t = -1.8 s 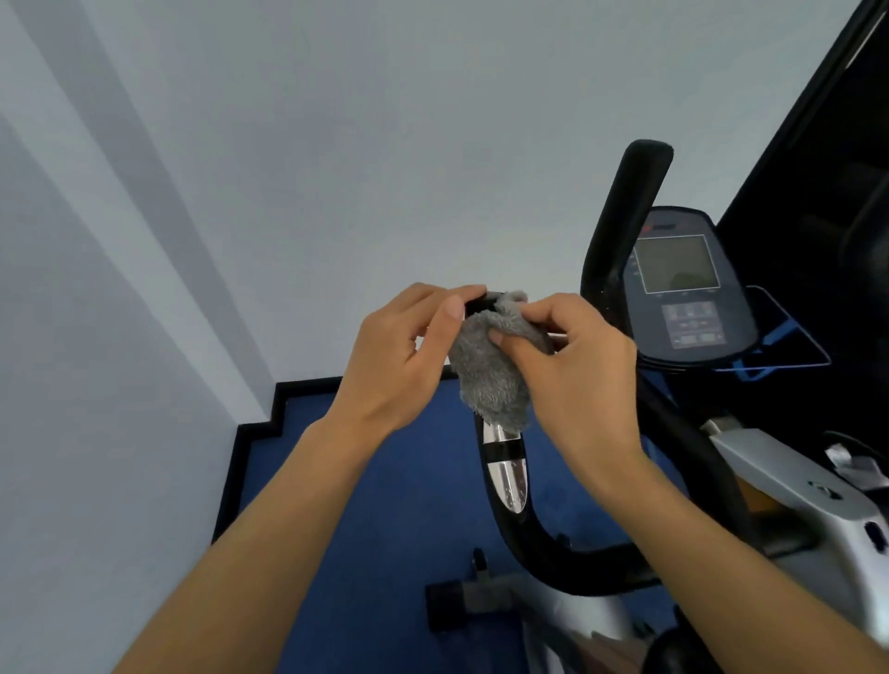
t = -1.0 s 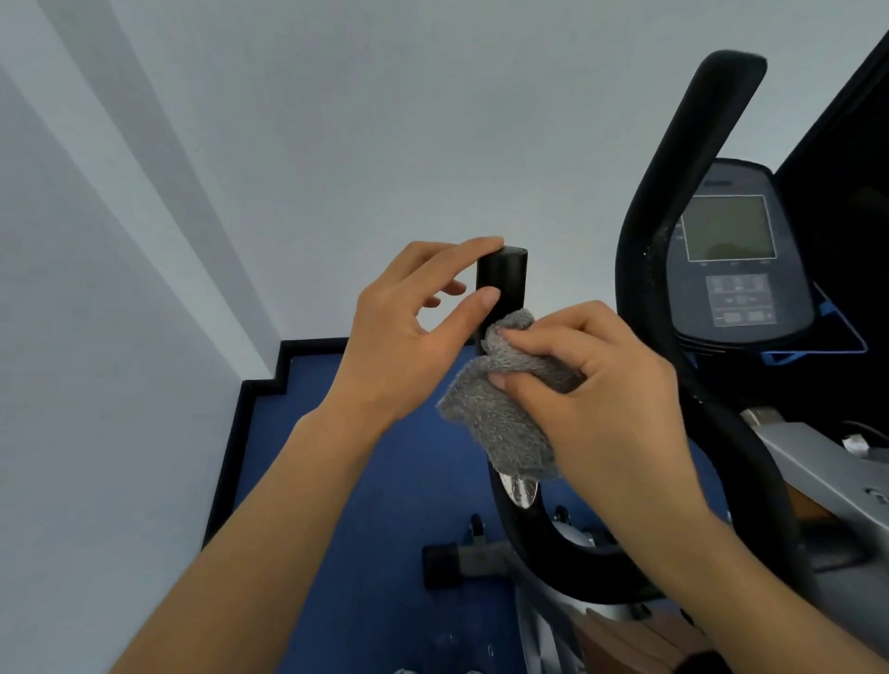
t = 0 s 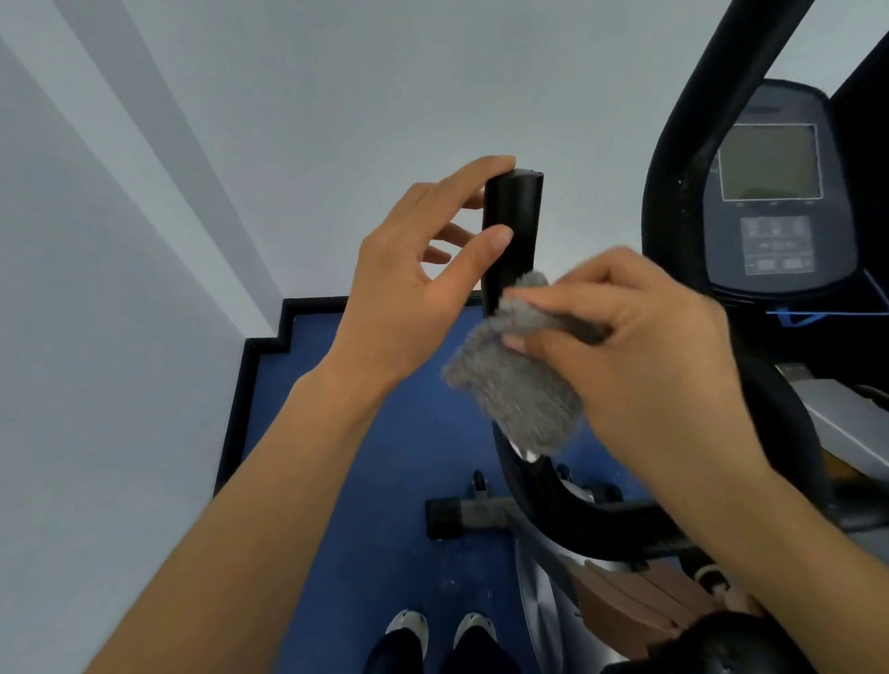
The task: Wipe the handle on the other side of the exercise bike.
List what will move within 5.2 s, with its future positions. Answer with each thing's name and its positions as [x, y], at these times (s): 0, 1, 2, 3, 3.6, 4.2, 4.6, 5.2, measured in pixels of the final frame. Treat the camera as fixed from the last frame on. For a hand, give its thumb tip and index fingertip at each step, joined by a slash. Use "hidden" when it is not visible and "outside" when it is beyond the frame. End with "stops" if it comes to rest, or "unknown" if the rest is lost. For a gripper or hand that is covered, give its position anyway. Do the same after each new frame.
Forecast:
small grey rag: [520, 370] [533, 474] [565, 536] [691, 548] [832, 551] [797, 544] [853, 612] [868, 634]
left hand: [497, 223]/[500, 150] [511, 311]/[483, 225] [528, 315]/[498, 245] [597, 393]/[581, 358] [643, 369]/[588, 329] [642, 370]/[592, 329] [646, 376]/[593, 333] [656, 383]/[600, 333]
right hand: [502, 341]/[496, 295] [530, 436]/[527, 413] [527, 496]/[541, 474] [667, 506]/[608, 462] [806, 533]/[829, 479] [738, 536]/[846, 506] [828, 592]/[873, 578] [822, 609]/[888, 623]

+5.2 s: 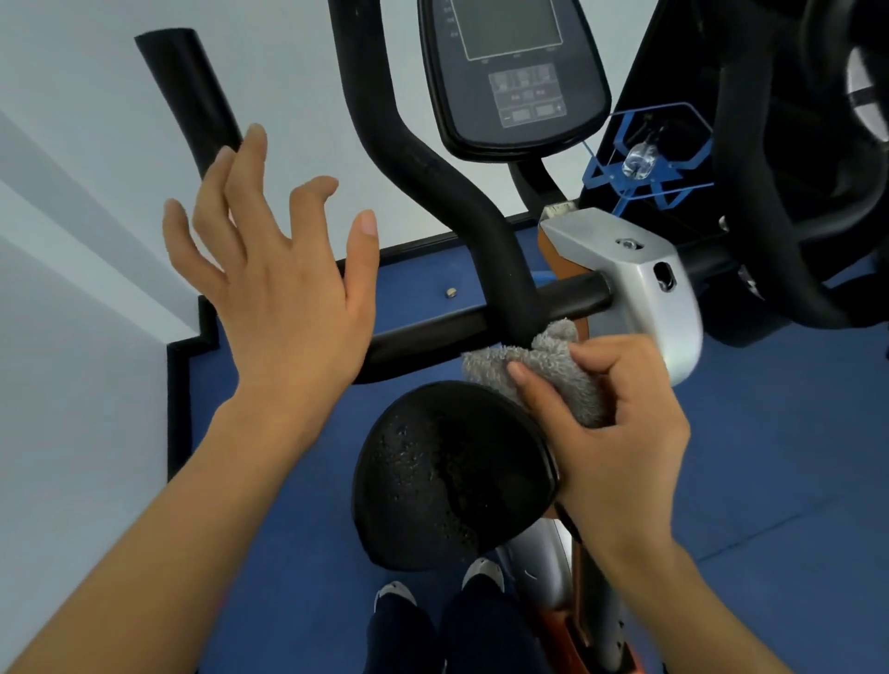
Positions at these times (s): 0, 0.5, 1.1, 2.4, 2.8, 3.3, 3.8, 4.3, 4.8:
small grey rag: [545, 372] [512, 298] [548, 316] [497, 242] [446, 204] [424, 186] [405, 169] [374, 141] [361, 104]
left hand: [347, 210]/[317, 186] [340, 168]/[292, 146] [339, 166]/[289, 150] [289, 109]/[242, 91] [304, 87]/[252, 70] [272, 18]/[237, 13] [264, 28]/[243, 43] outside outside
right hand: [514, 365]/[556, 359] [497, 259]/[517, 251] [553, 291]/[590, 232] [499, 213]/[508, 167] [454, 187]/[450, 152] [426, 163]/[422, 138] [395, 152]/[399, 133] [371, 105]/[373, 65] [356, 70]/[352, 30]

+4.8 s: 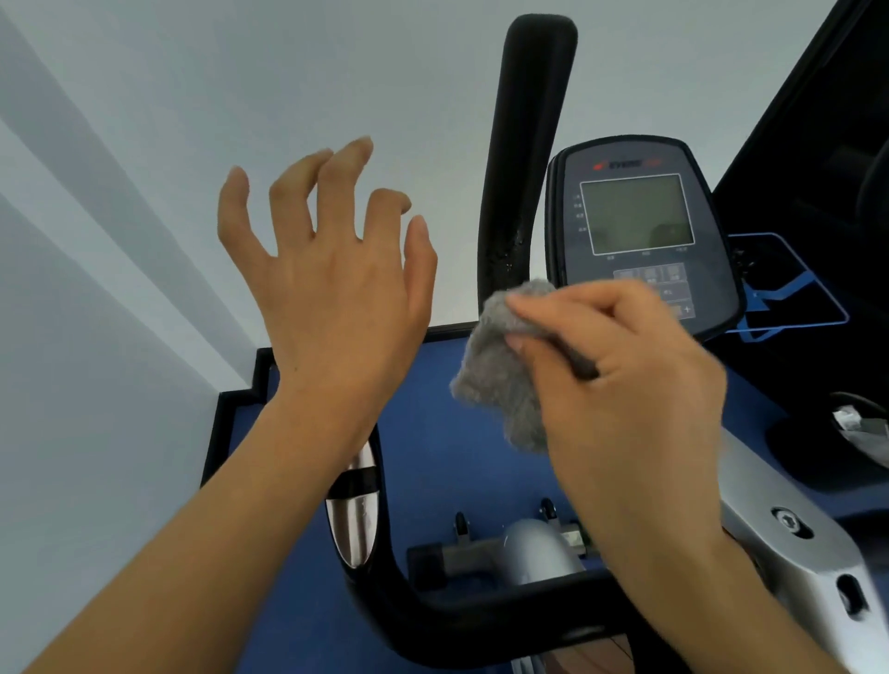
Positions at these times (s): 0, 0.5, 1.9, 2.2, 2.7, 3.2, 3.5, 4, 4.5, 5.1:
small grey rag: [508, 361] [501, 289] [557, 450] [568, 468] outside outside outside outside outside outside
left hand: [401, 206]/[381, 206] [394, 203]/[382, 201] [461, 417]/[439, 367] [439, 424]/[441, 382] [463, 506]/[451, 445] [477, 513]/[449, 444] [475, 510]/[448, 442] [477, 514]/[449, 446] [475, 511]/[448, 443] [486, 509]/[457, 443]
right hand: [511, 329]/[511, 286] [507, 254]/[506, 225] [548, 429]/[540, 393] [573, 454]/[563, 415] outside outside outside outside outside outside

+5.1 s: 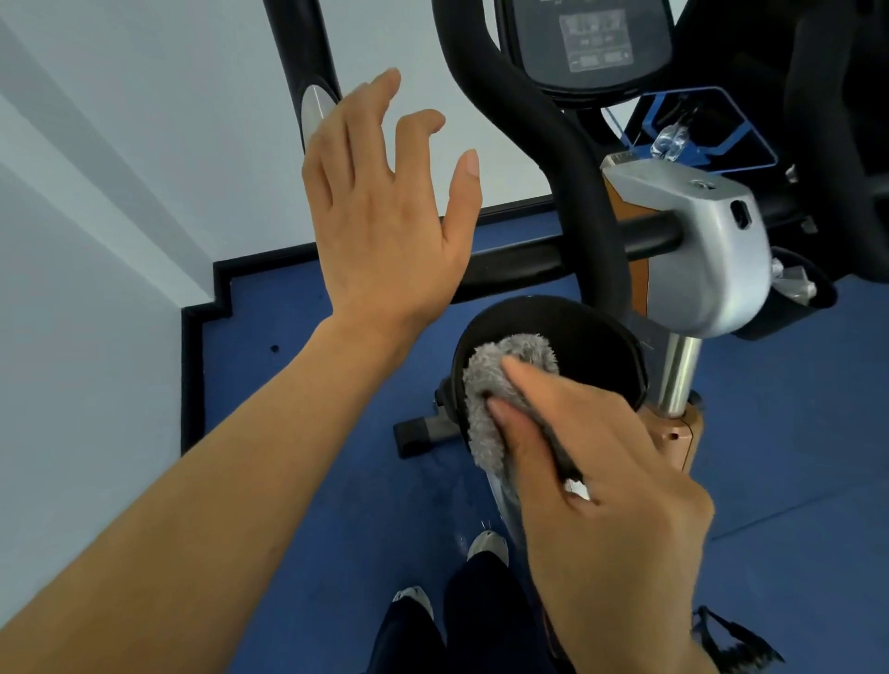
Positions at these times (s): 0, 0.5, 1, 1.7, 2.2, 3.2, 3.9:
small grey rag: [506, 397] [487, 421] [559, 390] [613, 311] [736, 443] hidden hidden
left hand: [451, 145]/[422, 122] [449, 144]/[420, 124] [447, 147]/[419, 125] [372, 204]/[354, 123] [365, 383]/[368, 265] unknown
right hand: [498, 392]/[510, 349] [487, 406]/[496, 353] [551, 401]/[541, 370] [656, 257]/[661, 179] [801, 382]/[849, 258] unknown

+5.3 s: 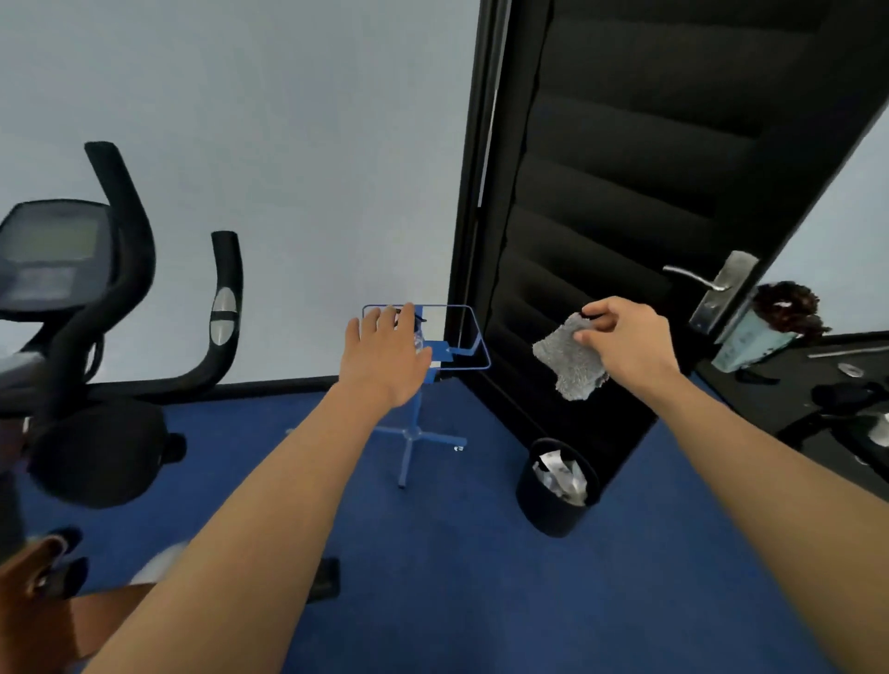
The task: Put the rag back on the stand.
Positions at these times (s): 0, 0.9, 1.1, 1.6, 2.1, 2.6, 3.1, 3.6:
small grey rag: [574, 357] [469, 283] [464, 297] [440, 340] [434, 350] [435, 347] [438, 355] [436, 346]
left hand: [424, 340]/[406, 296] [412, 278]/[403, 262] [414, 284]/[406, 273] [411, 294]/[402, 284] [406, 293]/[396, 288] [399, 297]/[388, 294] stops
right hand: [576, 334]/[581, 312] [472, 273]/[471, 269] [468, 287]/[466, 284] [442, 333]/[435, 332] [439, 357]/[433, 337] [434, 351]/[431, 338] [450, 367]/[441, 358] [433, 352]/[436, 340]

